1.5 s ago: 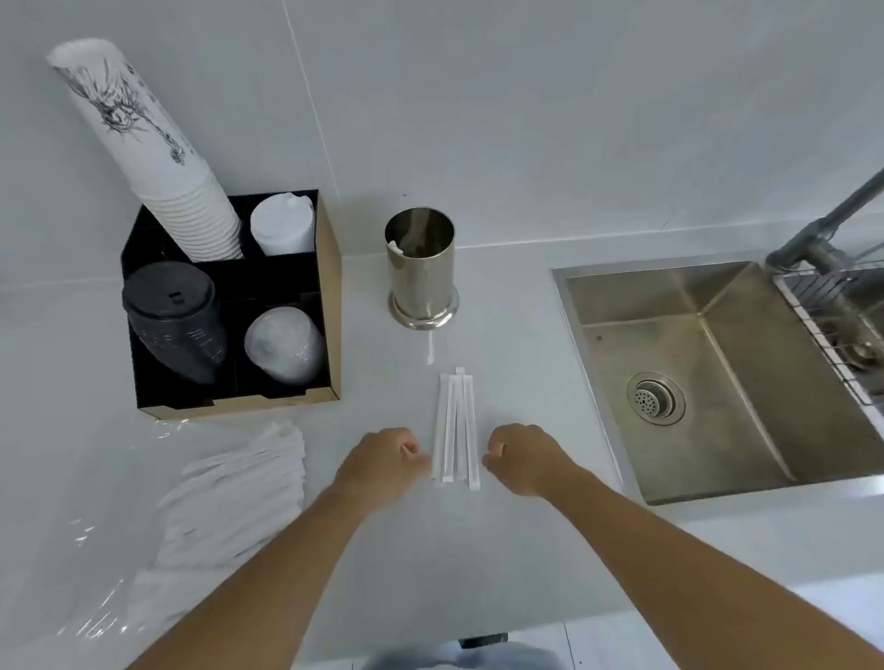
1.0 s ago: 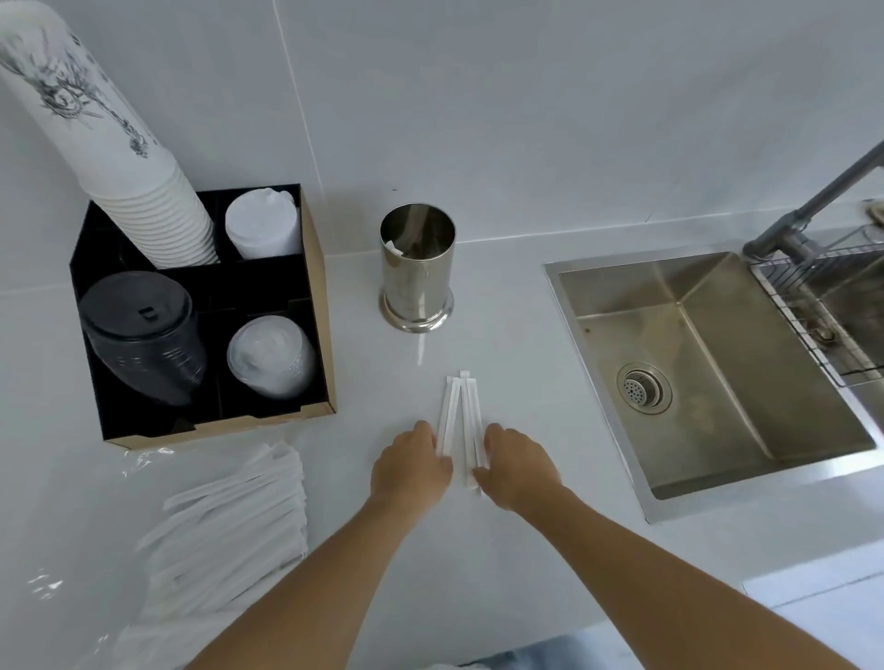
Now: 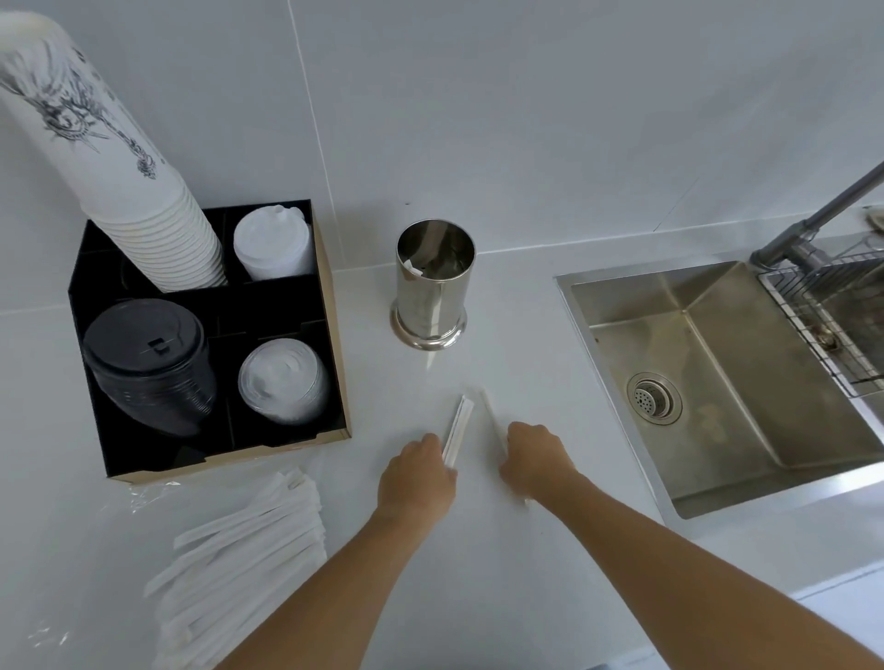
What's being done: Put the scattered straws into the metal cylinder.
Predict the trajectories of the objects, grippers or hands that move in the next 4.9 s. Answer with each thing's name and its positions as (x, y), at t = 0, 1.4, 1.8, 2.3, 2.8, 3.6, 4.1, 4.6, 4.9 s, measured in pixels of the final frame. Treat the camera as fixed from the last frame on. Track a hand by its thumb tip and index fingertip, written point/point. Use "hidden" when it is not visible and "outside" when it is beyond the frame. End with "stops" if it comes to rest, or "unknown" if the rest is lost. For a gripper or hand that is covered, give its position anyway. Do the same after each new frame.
small bunch of paper-wrapped straws: (463, 431) (480, 435) (477, 433) (470, 407) (477, 273) (460, 241) (434, 266) (438, 262) (451, 251)
left hand: (448, 461)/(436, 459) (429, 468)/(433, 463) (431, 472)/(437, 476) (457, 449)/(467, 444) (447, 320)/(475, 312) (437, 254)/(455, 253) (427, 272)/(444, 271) (443, 260)/(444, 258) (440, 248)/(451, 245)
right hand: (520, 468)/(516, 459) (519, 465)/(508, 464) (487, 459)/(480, 437) (460, 410)/(456, 397) (462, 274)/(463, 270) (457, 249)/(459, 251) (437, 269)/(433, 253) (439, 262)/(429, 263) (460, 242)/(447, 247)

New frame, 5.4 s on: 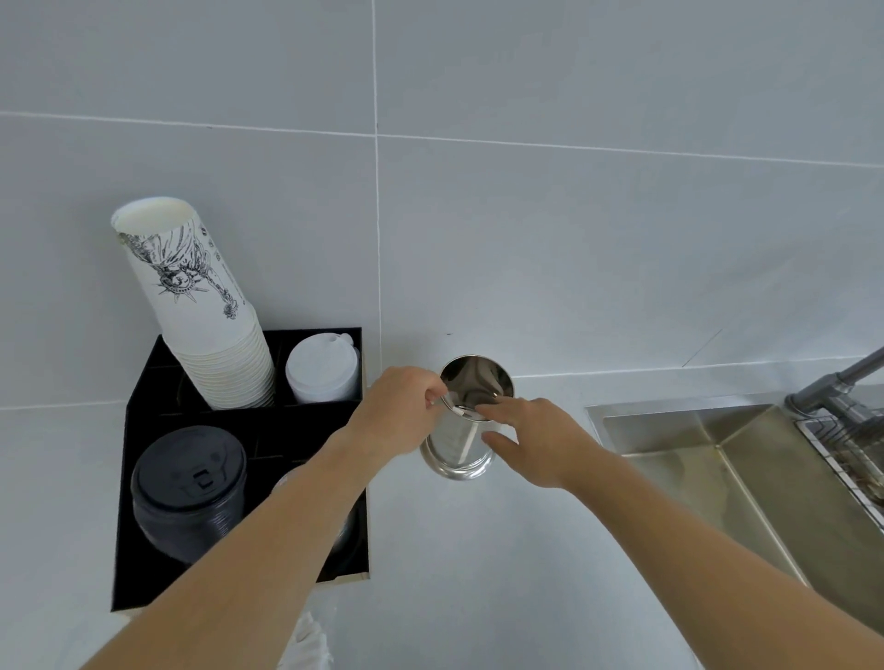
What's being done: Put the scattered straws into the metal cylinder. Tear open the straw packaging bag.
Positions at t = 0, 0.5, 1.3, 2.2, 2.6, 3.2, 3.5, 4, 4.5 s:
clear plastic straw bag: (307, 642) (307, 642) (307, 642) outside outside outside outside outside outside
large bundle of paper-wrapped straws: (307, 645) (307, 645) (307, 645) outside outside outside outside stops
left hand: (434, 400)/(442, 393) (352, 539)/(357, 521) outside outside outside outside outside/(424, 657) (450, 651)/(451, 586) (452, 570)/(454, 545)
right hand: (485, 428)/(474, 404) (494, 450)/(479, 445) outside outside outside outside/(673, 664) outside/(602, 637) outside/(516, 660) (475, 654)/(481, 584)

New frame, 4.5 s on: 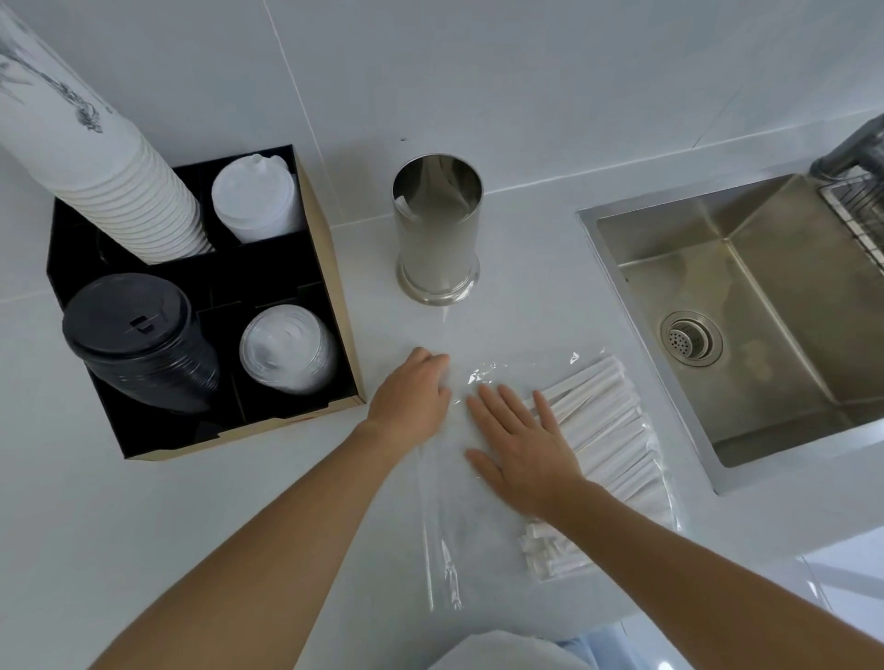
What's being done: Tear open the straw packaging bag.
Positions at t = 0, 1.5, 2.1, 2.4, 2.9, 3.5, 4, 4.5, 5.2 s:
clear plastic straw bag: (539, 470) (540, 473) (543, 476) (543, 478) (546, 484) stops
left hand: (444, 385)/(444, 364) (433, 379)/(439, 380) (435, 384)/(441, 386) (428, 396)/(439, 407) (463, 401)/(441, 419) (420, 421)/(429, 407) (413, 404)/(417, 382) (440, 431)/(452, 424) (426, 430)/(434, 422)
right hand: (471, 445)/(473, 391) (464, 460)/(467, 411) (469, 493)/(460, 442) (480, 509)/(469, 463) (490, 508)/(484, 453) (473, 514)/(495, 445) stops

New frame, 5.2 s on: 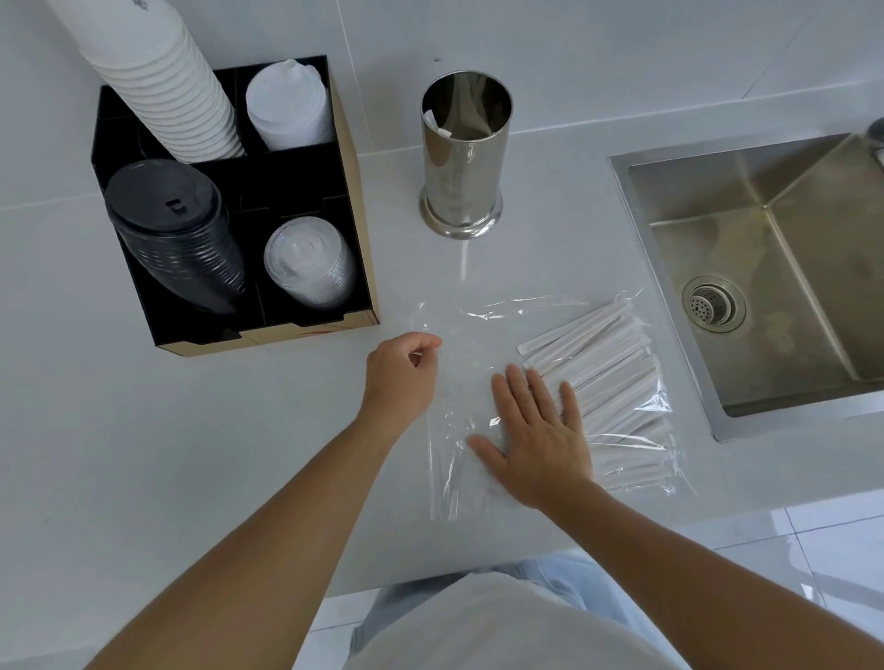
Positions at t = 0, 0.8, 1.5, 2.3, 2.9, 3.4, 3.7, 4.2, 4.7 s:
clear plastic straw bag: (546, 403) (532, 402) (534, 402) (526, 402) (532, 418) (537, 411) (535, 395) (543, 343) (576, 172)
large bundle of paper-wrapped straws: (608, 394) (608, 394) (608, 394) (608, 394) (590, 413) (593, 410) (591, 404) (616, 365) (687, 226)
left hand: (435, 350)/(443, 344) (396, 357)/(402, 349) (411, 381)/(414, 388) (410, 434)/(368, 385) (467, 516)/(450, 502) (525, 502)/(523, 499) (514, 484)/(515, 483) (507, 430)/(514, 434) (482, 275)/(493, 271)
right hand: (473, 431)/(499, 373) (496, 426)/(502, 380) (495, 427)/(502, 376) (500, 427)/(503, 376) (572, 315)/(561, 289) (564, 295)/(572, 306) (595, 280)/(604, 288) (659, 225)/(665, 233) outside

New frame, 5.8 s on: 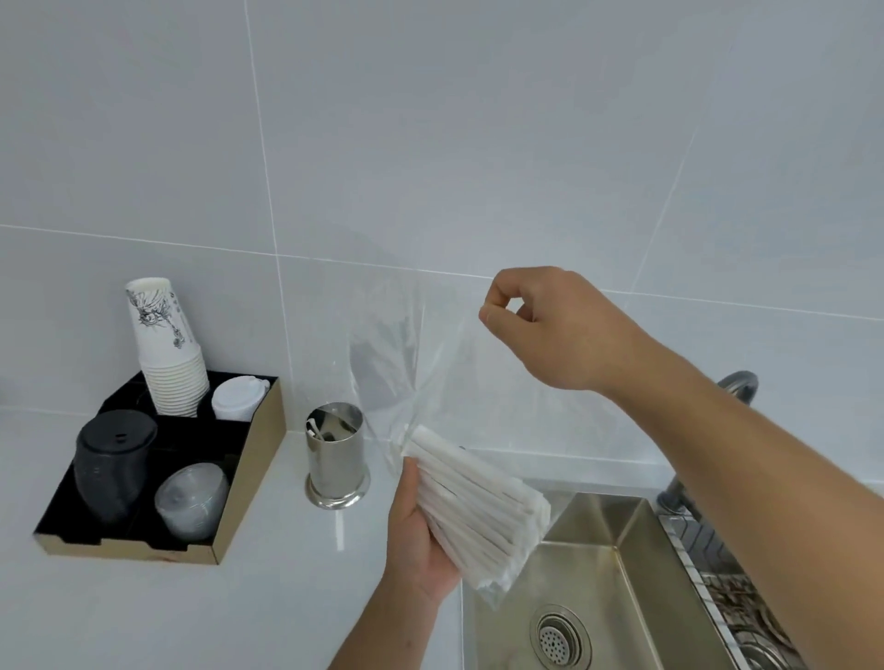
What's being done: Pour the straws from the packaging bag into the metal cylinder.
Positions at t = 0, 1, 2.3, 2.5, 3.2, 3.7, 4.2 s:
clear plastic straw bag: (442, 428) (375, 380) (390, 371) (391, 370) (370, 359) (355, 352) (350, 343)
large bundle of paper-wrapped straws: (477, 508) (401, 454) (414, 433) (413, 432) (404, 420) (393, 403) (383, 389)
left hand: (424, 454)/(475, 455) (324, 406)/(378, 396) (337, 402)/(375, 407) (347, 399)/(392, 397) (352, 397)/(383, 396) (347, 399)/(372, 395) (341, 406)/(373, 405)
right hand: (485, 300)/(492, 325) (471, 366)/(451, 376) (424, 316)/(412, 334) (416, 316)/(405, 336) (399, 302)/(391, 320) (378, 284)/(371, 299) (374, 273)/(369, 289)

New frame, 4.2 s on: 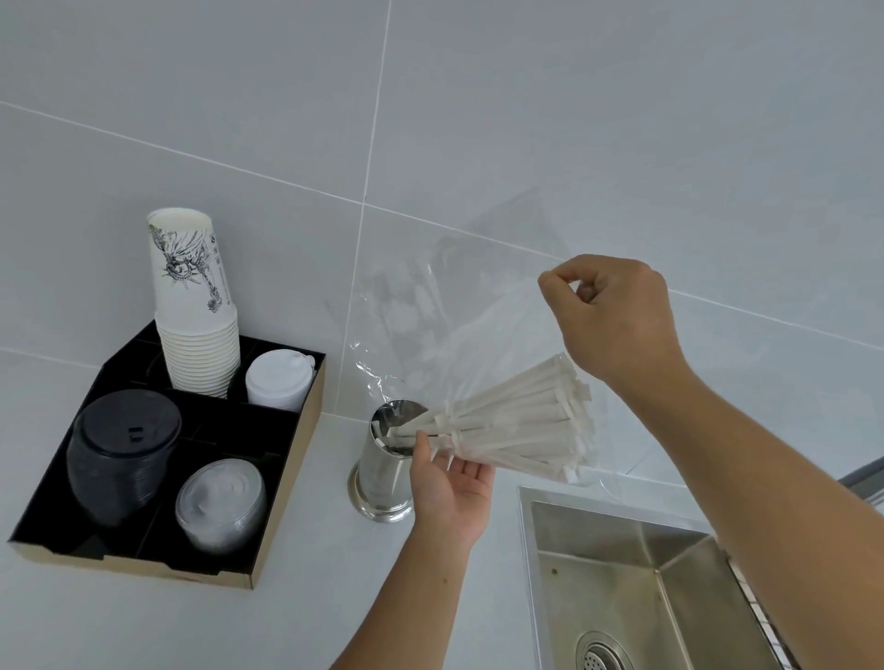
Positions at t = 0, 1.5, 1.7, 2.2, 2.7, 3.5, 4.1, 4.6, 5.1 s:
clear plastic straw bag: (470, 352) (454, 343) (468, 329) (459, 340) (491, 299) (500, 315) (552, 291) (560, 302) (619, 309)
large bundle of paper-wrapped straws: (508, 421) (423, 416) (423, 412) (418, 417) (419, 423) (413, 425) stops
left hand: (430, 423)/(465, 422) (443, 428)/(466, 430) (432, 429)/(462, 433) (438, 434)/(453, 426) (431, 433)/(460, 435) (435, 442)/(454, 444) (436, 450)/(462, 447) (439, 460)/(464, 458) (436, 455)/(459, 453)
right hand: (549, 272)/(540, 294) (478, 253)/(472, 269) (491, 223)/(484, 238) (507, 299)/(505, 277) (536, 212)/(541, 237) (549, 218)/(552, 245) (615, 189)/(617, 221) (636, 190)/(632, 221) (724, 195)/(716, 221)

